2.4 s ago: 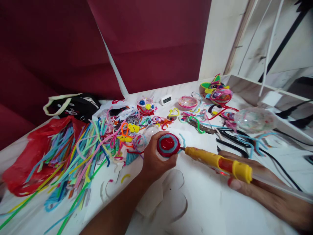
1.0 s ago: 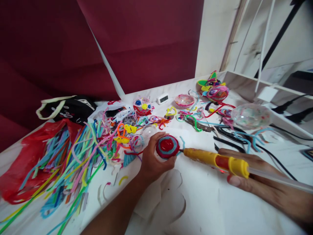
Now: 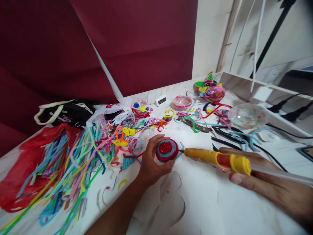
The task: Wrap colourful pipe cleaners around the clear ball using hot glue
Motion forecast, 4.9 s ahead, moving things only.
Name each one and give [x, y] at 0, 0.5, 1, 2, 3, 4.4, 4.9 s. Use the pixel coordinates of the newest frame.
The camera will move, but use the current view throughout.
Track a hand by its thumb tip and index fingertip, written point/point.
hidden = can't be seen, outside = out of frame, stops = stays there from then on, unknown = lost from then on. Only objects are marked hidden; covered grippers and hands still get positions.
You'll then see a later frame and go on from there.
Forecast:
yellow hot glue gun: [215, 159] [219, 157] [223, 156] [228, 156] [195, 171] [205, 172] [205, 172]
clear ball wrapped in red and blue pipe cleaners: [166, 150] [167, 151] [169, 153] [169, 154] [165, 154] [173, 163] [177, 169]
light blue pipe cleaner: [181, 149] [182, 154] [183, 158] [185, 159] [180, 158] [191, 156] [195, 160]
left hand: [173, 161]/[164, 138] [175, 164]/[163, 137] [177, 170]/[166, 138] [175, 174]/[167, 137] [173, 171]/[162, 136] [179, 183]/[171, 139] [180, 193]/[175, 143]
right hand: [227, 179]/[211, 168] [230, 179]/[229, 180] [236, 179]/[219, 160] [241, 182]/[226, 162] [200, 161]/[192, 148] [188, 160]/[192, 156] [191, 168]/[194, 165]

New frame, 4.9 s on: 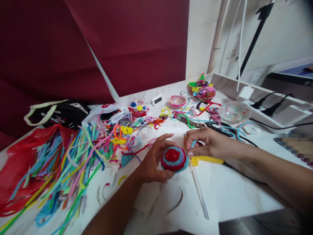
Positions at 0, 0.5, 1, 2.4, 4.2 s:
clear ball wrapped in red and blue pipe cleaners: [174, 159] [180, 169] [188, 168] [186, 122] [180, 125]
light blue pipe cleaner: [189, 150] [195, 156] [199, 155] [202, 123] hidden
left hand: [177, 179]/[172, 136] [182, 197]/[179, 140] [190, 196]/[183, 132] [195, 136]/[189, 126] [186, 131]/[180, 122]
right hand: [186, 156]/[189, 155] [196, 171]/[192, 162] [202, 164]/[194, 152] [199, 130]/[200, 120] unknown

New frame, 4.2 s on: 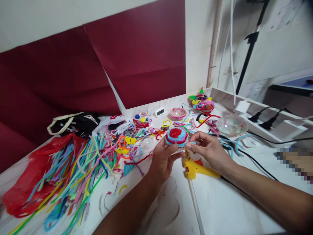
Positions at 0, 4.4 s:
clear ball wrapped in red and blue pipe cleaners: [177, 138] [164, 149]
left hand: [180, 144]/[177, 135] [167, 157]/[160, 147]

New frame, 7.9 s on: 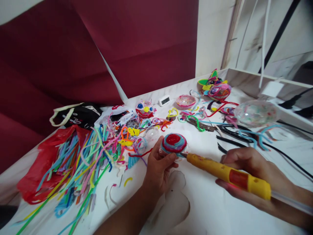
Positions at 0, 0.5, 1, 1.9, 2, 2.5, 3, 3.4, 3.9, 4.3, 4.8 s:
yellow hot glue gun: hidden [227, 158] [203, 162] [202, 170] stops
clear ball wrapped in red and blue pipe cleaners: [174, 144] [170, 142] [163, 140] [165, 142] [166, 142] [170, 144] [173, 145] [176, 150] [179, 147] [178, 142] [179, 144]
light blue pipe cleaner: [181, 155] [181, 155] [175, 150] [176, 147] [176, 148] [180, 149] [181, 153] [181, 157] [181, 154] [180, 147] [182, 149]
left hand: [178, 154]/[167, 139] [172, 150]/[164, 144] [165, 148]/[157, 150] [169, 149]/[161, 134] [169, 149]/[162, 133] [173, 153]/[163, 132] [174, 156]/[164, 133] [173, 163]/[170, 136] [173, 155]/[168, 137] [176, 151]/[167, 137] [179, 153]/[167, 135]

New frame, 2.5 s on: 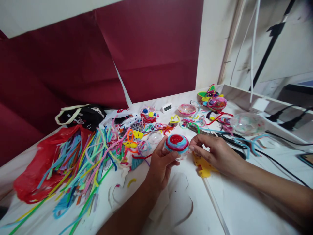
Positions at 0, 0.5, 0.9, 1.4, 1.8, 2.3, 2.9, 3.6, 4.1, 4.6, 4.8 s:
clear ball wrapped in red and blue pipe cleaners: [177, 145] [178, 146] [182, 150] [185, 147] [184, 143] [184, 146] [185, 148] [184, 148] stops
light blue pipe cleaner: [186, 150] [187, 153] [186, 157] [187, 154] [185, 148] [186, 150] [188, 151] [187, 152] [187, 154] stops
left hand: [180, 152]/[169, 135] [181, 155]/[170, 137] [181, 160]/[175, 139] [180, 153]/[174, 139] [182, 150]/[172, 139] [184, 154]/[172, 138] [185, 156]/[178, 140] [187, 158]/[176, 139] [188, 160]/[179, 143] [186, 162]/[178, 140] [184, 163]/[175, 138]
right hand: [191, 146]/[192, 150] [191, 148]/[197, 148] [194, 159]/[187, 135] [194, 157]/[192, 132] [188, 153]/[193, 130] [190, 155]/[192, 134] [193, 156]/[191, 135] [192, 158]/[191, 135] [191, 160]/[195, 140] stops

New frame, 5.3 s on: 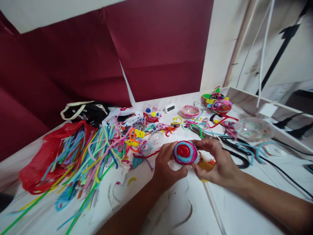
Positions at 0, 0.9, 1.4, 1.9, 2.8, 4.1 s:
clear ball wrapped in red and blue pipe cleaners: [185, 153] [183, 152] [183, 153] [177, 150] [179, 150] [173, 148]
light blue pipe cleaner: [189, 159] [186, 155] [186, 157] [177, 147] [179, 151] [171, 143]
left hand: [185, 166]/[180, 144] [184, 161]/[180, 144] [186, 163]/[180, 145] [179, 153]/[177, 142] [182, 156]/[179, 143] [172, 147]/[174, 145]
right hand: [193, 163]/[198, 146] [190, 163]/[191, 141] [189, 164]/[192, 140] [186, 160]/[189, 137] [184, 160]/[187, 163] [216, 174]/[204, 165]

